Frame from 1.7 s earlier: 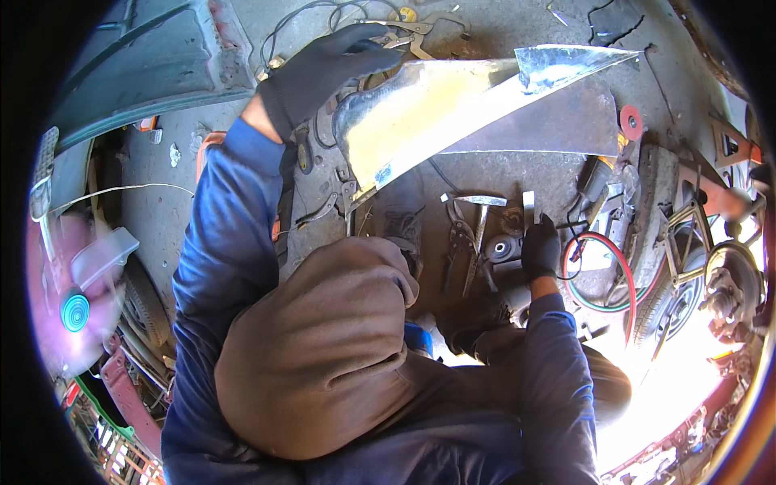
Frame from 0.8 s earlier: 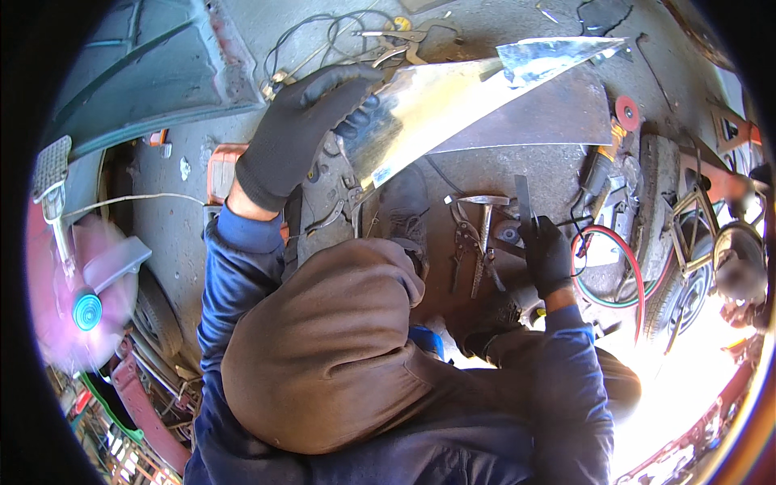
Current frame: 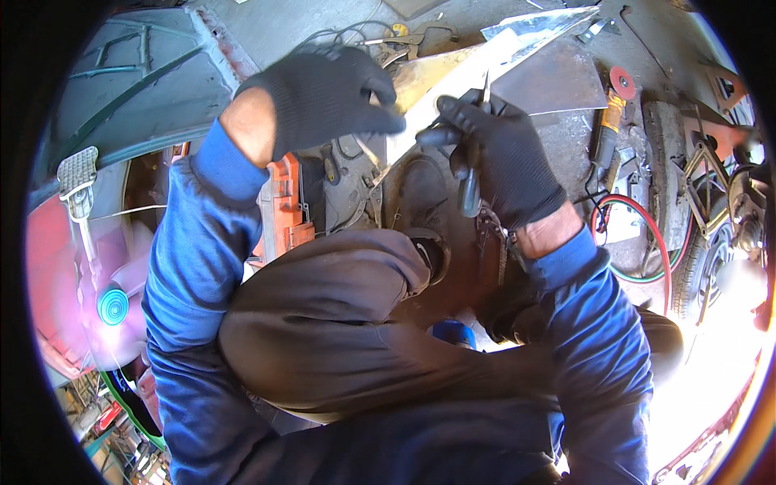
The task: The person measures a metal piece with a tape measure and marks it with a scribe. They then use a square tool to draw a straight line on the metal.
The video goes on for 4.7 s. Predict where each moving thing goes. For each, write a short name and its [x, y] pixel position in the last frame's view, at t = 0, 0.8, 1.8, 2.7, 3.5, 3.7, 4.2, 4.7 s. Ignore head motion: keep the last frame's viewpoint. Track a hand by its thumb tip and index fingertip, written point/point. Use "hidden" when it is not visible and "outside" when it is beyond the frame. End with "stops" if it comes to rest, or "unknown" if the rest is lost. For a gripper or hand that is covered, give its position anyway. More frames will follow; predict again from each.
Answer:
scribe with blue-green handle: [475, 155] [508, 184] [497, 153] [500, 147] [502, 148] [502, 148] [492, 155] [486, 167]
left hand: [383, 125]/[408, 106] [413, 117]/[401, 107] [420, 107]/[409, 96] [425, 97]/[434, 81] [428, 103]/[429, 91] [428, 101]/[431, 88] [430, 102]/[430, 76] [429, 102]/[426, 72]
right hand: [445, 100]/[439, 112] [488, 138]/[477, 145] [462, 86]/[466, 106] [460, 86]/[467, 105] [462, 85]/[467, 107] [462, 84]/[468, 108] [457, 87]/[461, 111] [465, 115]/[455, 125]

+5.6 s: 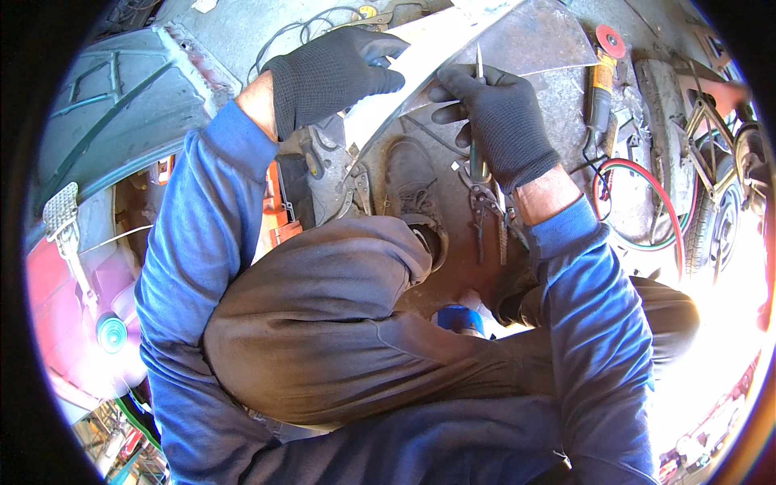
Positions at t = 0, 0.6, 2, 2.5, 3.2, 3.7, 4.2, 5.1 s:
scribe with blue-green handle: [478, 127] [473, 131] [497, 181] [468, 117] [448, 100] [425, 123] [431, 131] [389, 161]
right hand: [447, 72]/[438, 88] [443, 75]/[436, 89] [478, 120]/[460, 128] [475, 145]/[480, 114] [454, 120]/[458, 97] [424, 148]/[430, 133] [438, 163]/[446, 129] [393, 195]/[399, 168]

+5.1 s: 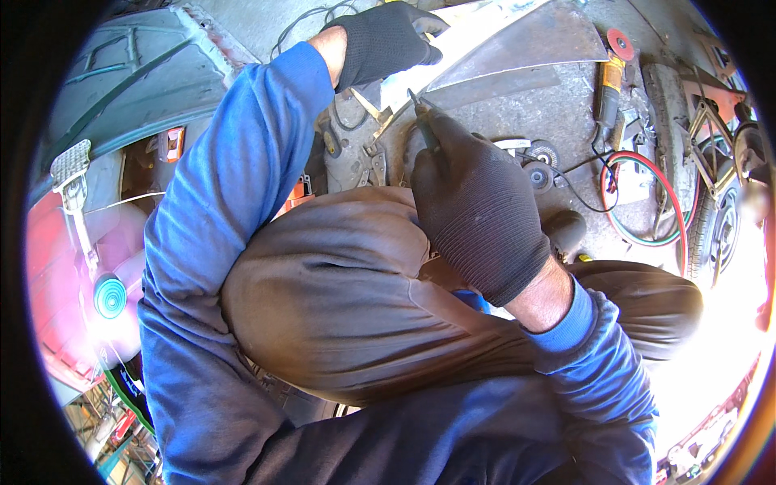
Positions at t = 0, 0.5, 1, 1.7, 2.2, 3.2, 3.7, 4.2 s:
scribe with blue-green handle: [426, 124] [431, 122] [444, 121] [431, 115] [400, 134] [443, 109] [468, 110] [483, 73]
right hand: [428, 154]/[433, 132] [440, 158]/[440, 126] [451, 159]/[456, 120] [433, 143]/[432, 116] [406, 167]/[422, 158] [438, 132]/[439, 106] [473, 135]/[473, 110] [484, 97]/[487, 79]

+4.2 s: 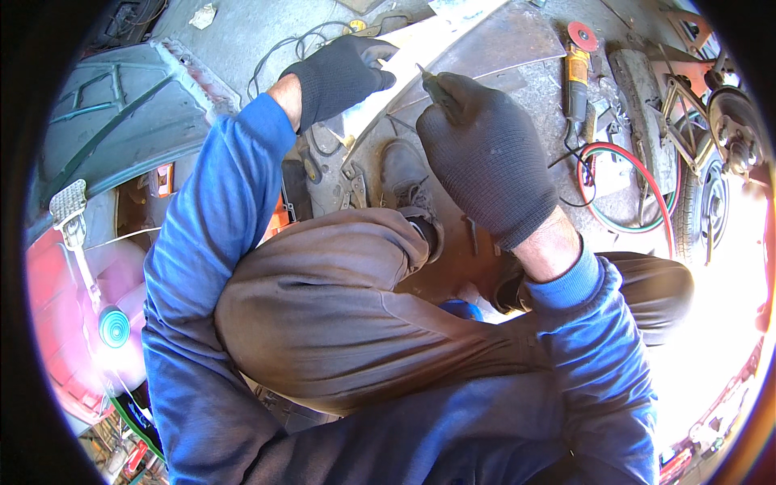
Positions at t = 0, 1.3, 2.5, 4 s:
steel try square: [395, 82] [392, 69] [399, 58] [398, 62]
scribe with blue-green handle: [434, 90] [445, 144] [433, 115] [428, 108]
left hand: [392, 79]/[388, 57] [386, 71]/[378, 75] [407, 38]/[396, 56] [403, 42]/[390, 56]
right hand: [435, 113]/[441, 94] [421, 154]/[417, 162] [404, 117]/[395, 133] [396, 113]/[386, 125]

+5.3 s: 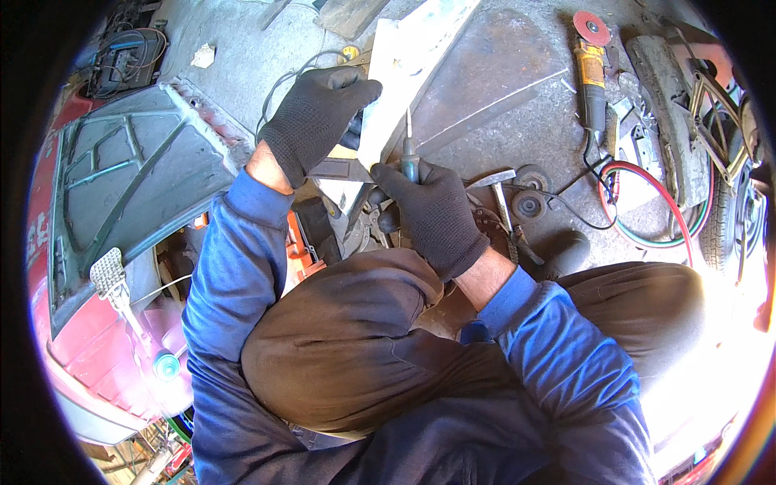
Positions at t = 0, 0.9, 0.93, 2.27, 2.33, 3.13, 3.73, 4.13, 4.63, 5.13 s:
left hand: [367, 100]/[372, 91] [380, 99]/[374, 105] [379, 97]/[374, 106] [384, 97]/[375, 108] [384, 96]/[374, 109] [384, 89]/[373, 100] [382, 92]/[371, 95] stops

